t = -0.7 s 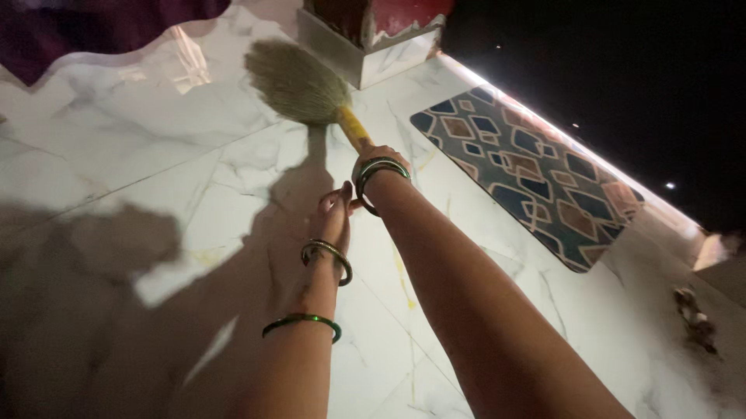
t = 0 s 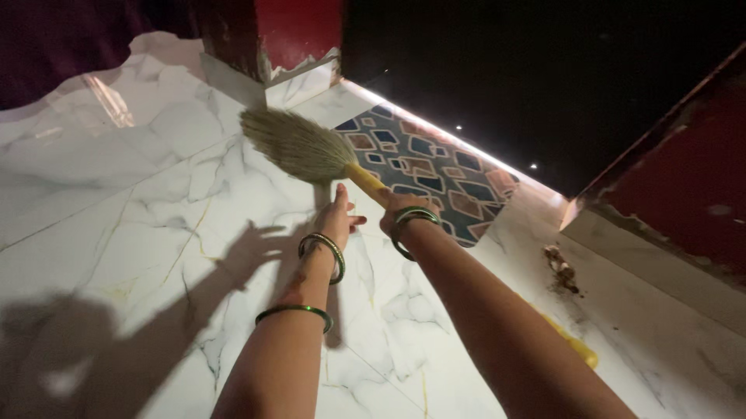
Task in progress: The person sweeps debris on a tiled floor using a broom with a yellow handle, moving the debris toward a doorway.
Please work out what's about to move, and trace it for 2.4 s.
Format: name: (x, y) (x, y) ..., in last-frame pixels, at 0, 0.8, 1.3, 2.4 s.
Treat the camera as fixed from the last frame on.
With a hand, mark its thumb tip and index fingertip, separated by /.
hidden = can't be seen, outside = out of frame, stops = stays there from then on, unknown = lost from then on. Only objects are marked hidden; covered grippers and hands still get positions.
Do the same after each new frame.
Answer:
grass broom with yellow handle: (373, 186) (370, 174) (366, 220) (306, 235)
left hand: (338, 186)/(353, 204) (392, 164)/(395, 203) (381, 206)/(388, 232) (336, 222)/(359, 246)
right hand: (391, 217)/(382, 191) (420, 209)/(421, 205) (405, 248)/(405, 236) (359, 242)/(353, 228)

